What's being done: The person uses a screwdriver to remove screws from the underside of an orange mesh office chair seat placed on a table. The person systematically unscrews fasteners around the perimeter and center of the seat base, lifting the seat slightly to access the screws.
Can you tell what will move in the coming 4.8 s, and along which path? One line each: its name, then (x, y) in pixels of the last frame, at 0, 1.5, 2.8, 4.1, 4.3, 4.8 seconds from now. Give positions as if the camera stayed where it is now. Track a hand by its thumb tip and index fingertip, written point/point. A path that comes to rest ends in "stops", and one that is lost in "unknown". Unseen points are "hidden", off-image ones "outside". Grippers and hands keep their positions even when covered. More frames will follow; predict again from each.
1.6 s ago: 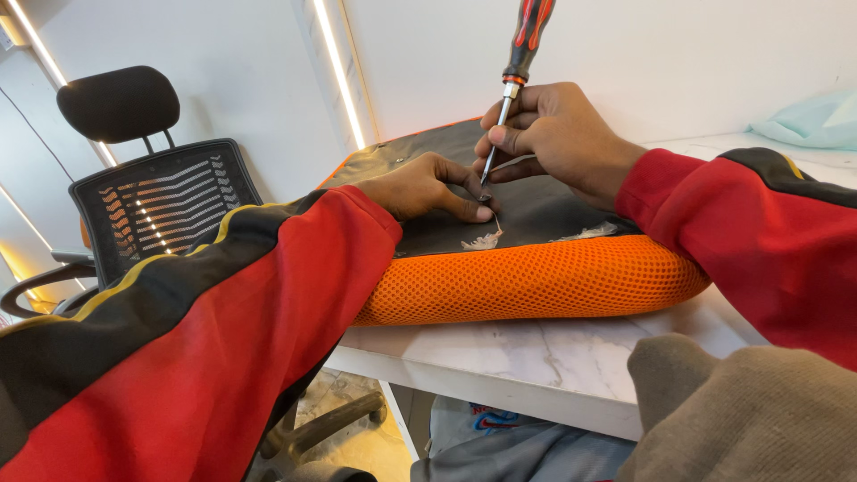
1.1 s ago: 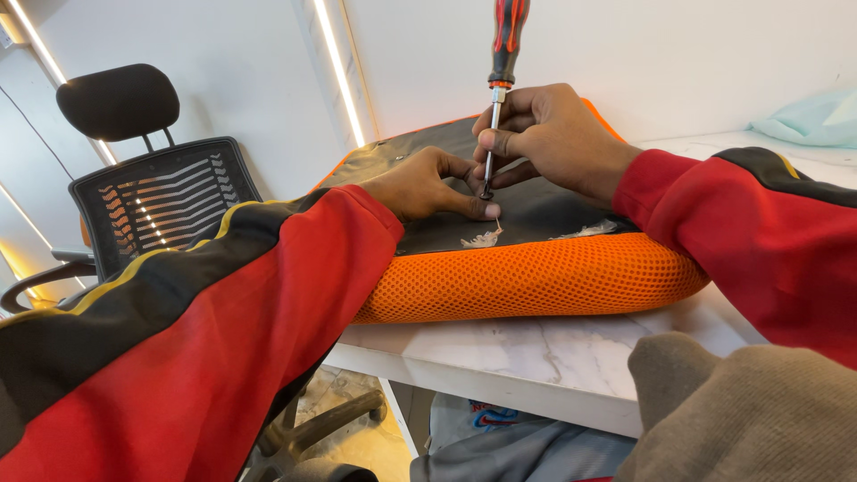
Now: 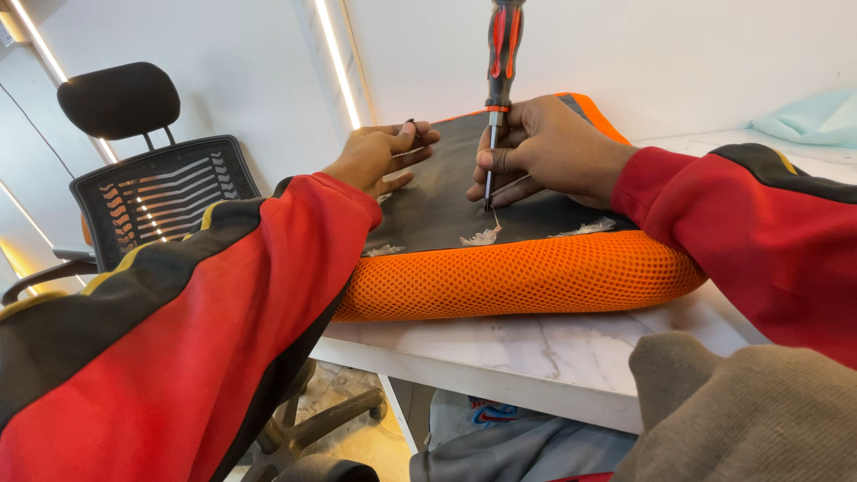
red and black screwdriver: (498, 102) (476, 116) (574, 73) (511, 92) (514, 98) (535, 91)
orange mesh chair seat: (502, 221) (488, 239) (478, 269) (453, 288) (439, 267) (435, 250)
small black screw: (410, 123) (430, 190) (525, 166) (578, 236) (591, 253) (563, 195)
left hand: (411, 125)/(426, 130) (425, 203)/(435, 203) (522, 172)/(519, 185) (497, 209)/(489, 227) (576, 258)/(563, 279) (519, 287)/(521, 269)
right hand: (478, 155)/(482, 157) (462, 176)/(467, 178) (542, 113)/(543, 118) (506, 147)/(521, 161) (507, 153)/(522, 166) (518, 147)/(529, 161)

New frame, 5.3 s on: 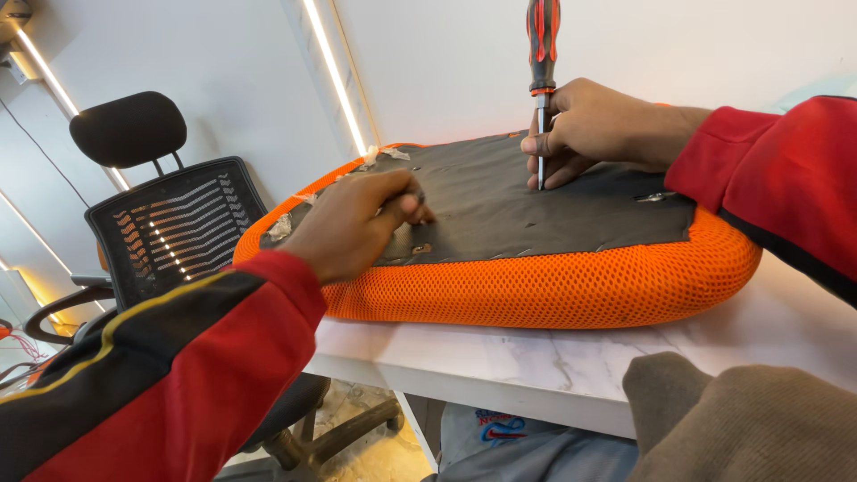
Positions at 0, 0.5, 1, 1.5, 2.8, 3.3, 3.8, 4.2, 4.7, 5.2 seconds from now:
red and black screwdriver: (542, 87) (560, 74) (563, 71) (560, 67) (509, 66) (509, 65) (494, 71) (480, 81) (502, 75) (494, 77)
small black screw: (536, 160) (519, 130) (532, 161) (528, 176) (530, 176) (529, 172) (529, 178) stops
left hand: (413, 195)/(417, 211) (521, 139)/(528, 140) (532, 167)/(534, 150) (530, 189)/(531, 168) (529, 189)/(528, 151) (540, 191)/(524, 154) (538, 191)/(519, 167) (536, 196)/(522, 170) (537, 196)/(515, 158) (526, 193)/(525, 166)
right hand: (526, 139)/(534, 148) (540, 118)/(542, 130) (548, 113)/(547, 122) (545, 112)/(542, 121) (515, 123)/(519, 121) (512, 123)/(512, 120) (508, 130)/(498, 126) (502, 140)/(498, 134) (506, 132)/(507, 126) (505, 137)/(510, 127)

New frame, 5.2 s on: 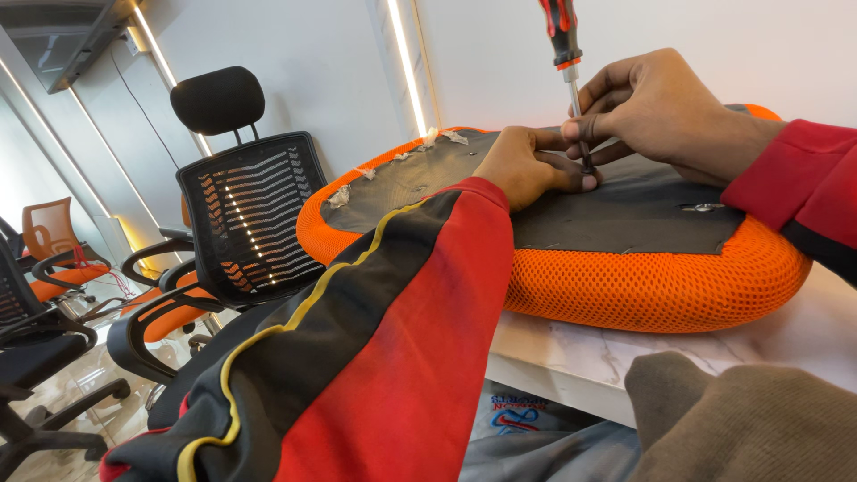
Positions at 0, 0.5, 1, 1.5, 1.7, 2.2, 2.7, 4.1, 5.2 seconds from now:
red and black screwdriver: (568, 60) (581, 57) (582, 55) (565, 60) (574, 58) (570, 60) (577, 59) (588, 59) (576, 62)

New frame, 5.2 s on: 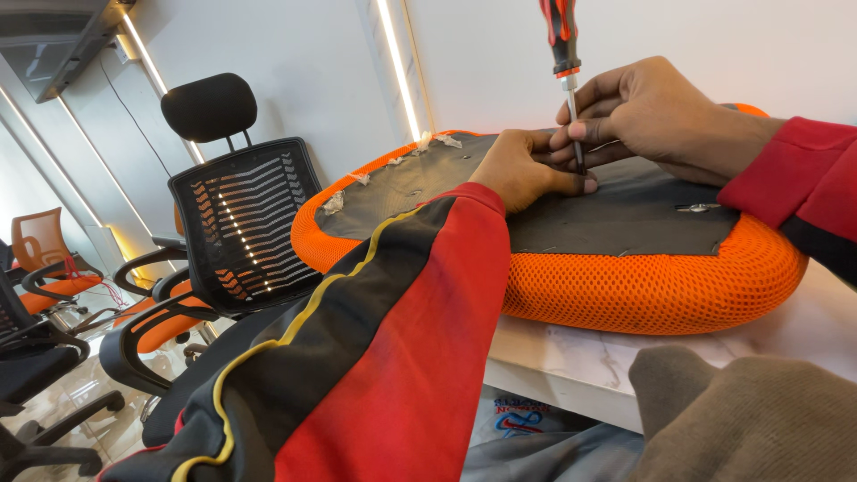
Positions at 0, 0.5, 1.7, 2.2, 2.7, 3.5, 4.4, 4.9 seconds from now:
red and black screwdriver: (566, 68) (578, 68) (566, 73) (563, 77) (581, 75) stops
right hand: (570, 126)/(564, 119) (579, 121)/(572, 117) (574, 125)/(581, 113) (568, 122)/(569, 116) (577, 118)/(571, 113) (575, 110)/(568, 113) (574, 129)/(575, 118) (580, 124)/(589, 117)

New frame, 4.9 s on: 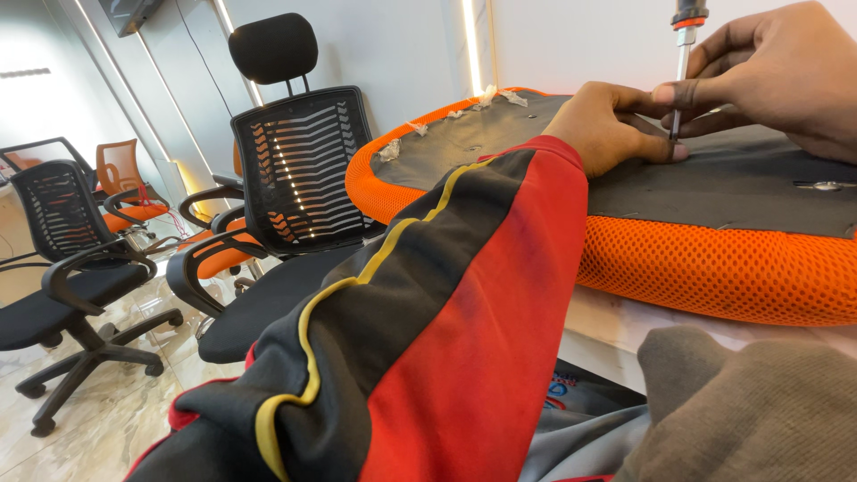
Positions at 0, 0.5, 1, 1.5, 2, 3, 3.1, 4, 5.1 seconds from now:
red and black screwdriver: (688, 25) (686, 27) (674, 28) (692, 23) (685, 25) (685, 28) (688, 28) (678, 31) (670, 34)
small black screw: (672, 141) (673, 141) (682, 138) (675, 159) stops
left hand: (677, 158)/(666, 124) (677, 157)/(666, 124) (662, 152)/(646, 84) (614, 134)/(642, 101) (628, 143)/(646, 110) (622, 142)/(646, 108) (620, 134)/(657, 102) (669, 15)/(696, 21) (667, 1)/(691, 21)
right hand: (674, 86)/(683, 79) (673, 77)/(661, 77) (673, 91)/(662, 81) (680, 85)/(665, 83) (674, 83)/(659, 80) (673, 103)/(662, 92) (670, 105)/(662, 94) (659, 112)/(655, 112) (653, 122)/(655, 121)

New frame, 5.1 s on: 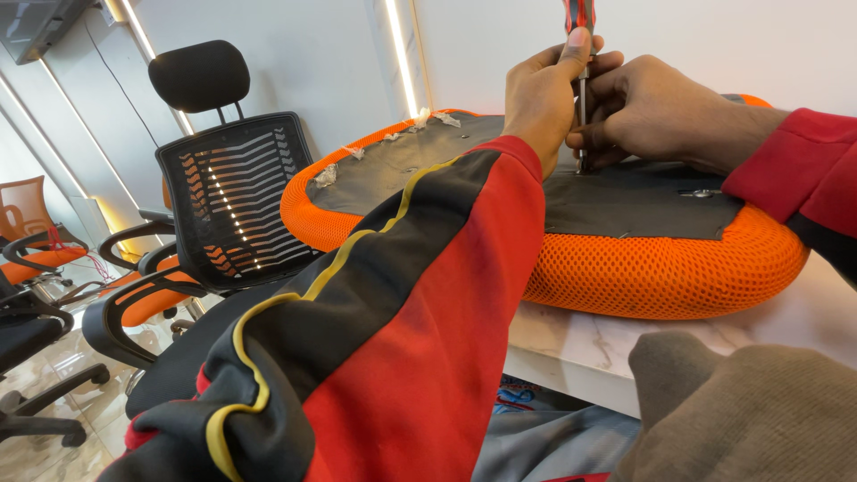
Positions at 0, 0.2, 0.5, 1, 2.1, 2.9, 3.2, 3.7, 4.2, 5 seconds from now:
red and black screwdriver: (583, 59) (579, 57) (579, 57) (581, 57) (579, 57) (573, 57) (573, 59) (563, 58) (577, 59) (578, 59)
left hand: (577, 31)/(600, 47) (572, 30)/(603, 45) (566, 36)/(600, 47) (564, 36)/(600, 45) (589, 34)/(591, 62) (567, 38)/(590, 55) (549, 41)/(595, 52) (579, 30)/(595, 50) (588, 38)/(578, 58) (579, 39)/(591, 60)
right hand: (576, 136)/(579, 135) (576, 136)/(576, 133) (581, 139)/(577, 135) (574, 142)/(578, 136) (592, 141)/(576, 120) (571, 141)/(572, 142) (579, 155)/(579, 150) stops

